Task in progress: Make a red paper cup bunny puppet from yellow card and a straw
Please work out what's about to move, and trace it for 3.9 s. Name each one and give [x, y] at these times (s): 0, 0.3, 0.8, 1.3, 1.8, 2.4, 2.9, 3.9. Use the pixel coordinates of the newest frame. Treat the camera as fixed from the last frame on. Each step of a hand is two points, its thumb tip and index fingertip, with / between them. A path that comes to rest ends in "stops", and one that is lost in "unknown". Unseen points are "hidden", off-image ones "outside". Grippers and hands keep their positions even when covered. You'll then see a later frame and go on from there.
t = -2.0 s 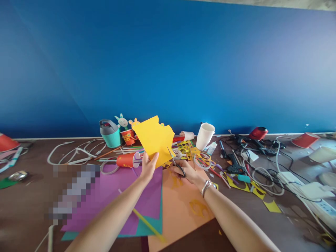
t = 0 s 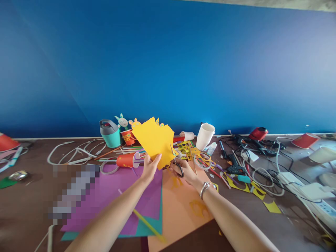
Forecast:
black-handled scissors: [177, 165] [177, 165] [177, 166] [187, 156] [192, 161] [196, 168] [197, 169] hidden
left hand: [162, 154]/[161, 151] [162, 154]/[161, 149] [160, 154]/[158, 149] [155, 149]/[152, 144] [151, 147]/[144, 140] [166, 164]/[173, 161] [165, 168]/[171, 164] [166, 162]/[167, 164]
right hand: [171, 168]/[175, 170] [172, 168]/[176, 170] [173, 169]/[173, 170] [179, 157]/[181, 153] [188, 161]/[191, 159] [194, 166]/[196, 167] [198, 167]/[196, 167] [190, 173]/[188, 168]

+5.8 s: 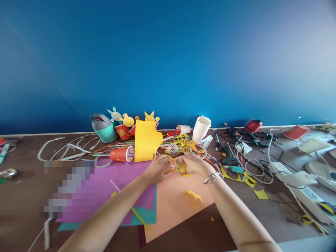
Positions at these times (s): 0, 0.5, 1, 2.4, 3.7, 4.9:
yellow bunny head cutout: [182, 169] [177, 164] [171, 156] [170, 155] [169, 160] [165, 164]
left hand: [171, 172]/[173, 169] [172, 167]/[172, 165] [169, 159]/[167, 164] [165, 156]/[164, 161] [165, 158]/[166, 157] [167, 158]/[168, 158]
right hand: [187, 170]/[183, 165] [178, 159]/[177, 158] [176, 154]/[175, 154] [178, 150]/[174, 149] [182, 159]/[179, 159] [172, 157]/[171, 158]

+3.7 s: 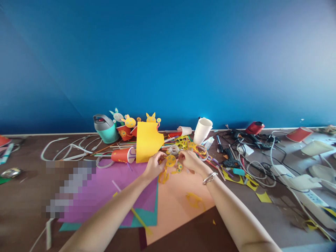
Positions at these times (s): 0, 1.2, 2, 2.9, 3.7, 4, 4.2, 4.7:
small white glue bottle: [208, 143] [208, 143] [210, 141] [174, 153] [170, 157] stops
right hand: [183, 160]/[180, 160] [174, 159]/[172, 160] [208, 140]/[209, 142] [169, 159]/[171, 159] [169, 158]/[169, 162] [169, 158]/[171, 164] [169, 157]/[174, 165] [169, 158]/[174, 164]

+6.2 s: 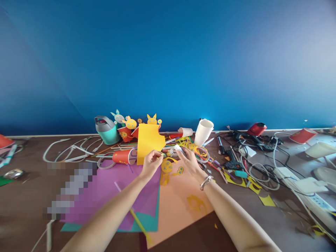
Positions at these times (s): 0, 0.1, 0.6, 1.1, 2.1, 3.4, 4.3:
small white glue bottle: [178, 150] [178, 148] [180, 149] [178, 149] [172, 157] [173, 158] [177, 149]
right hand: [177, 151]/[177, 154] [178, 150]/[177, 150] [178, 153]/[178, 148] [176, 154]/[176, 149] [172, 161]/[169, 156] [173, 161]/[170, 156] [177, 153]/[178, 150]

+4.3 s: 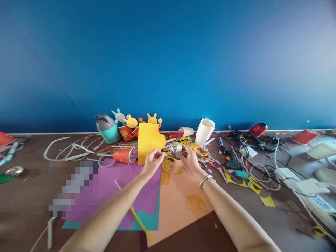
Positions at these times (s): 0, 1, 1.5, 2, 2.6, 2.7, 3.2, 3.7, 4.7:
left hand: [165, 155]/[163, 156] [168, 160]/[167, 155] [165, 163]/[164, 163] [168, 163]/[168, 164] [167, 161]/[167, 162] [168, 161]/[166, 162] [168, 161]/[166, 162] stops
right hand: [177, 152]/[179, 150] [173, 157]/[170, 156] [174, 154]/[172, 155] [175, 155]/[172, 155] [175, 156]/[171, 154] [175, 156]/[171, 154] [174, 156]/[170, 154] [173, 159]/[170, 153] [172, 159]/[175, 164]

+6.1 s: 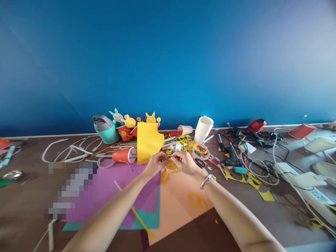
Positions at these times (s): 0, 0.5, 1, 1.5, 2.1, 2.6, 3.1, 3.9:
left hand: [171, 160]/[167, 161] [170, 159]/[167, 160] [168, 156]/[165, 158] [170, 158]/[167, 161] [167, 156]/[164, 160] [166, 155]/[163, 159] [163, 153]/[161, 159] [163, 152]/[164, 157]
right hand: [172, 158]/[175, 162] [171, 160]/[172, 163] [171, 160]/[168, 159] [172, 161]/[167, 154] [171, 161]/[167, 155] [170, 162]/[175, 165] [170, 161]/[174, 164] [174, 159]/[180, 165]

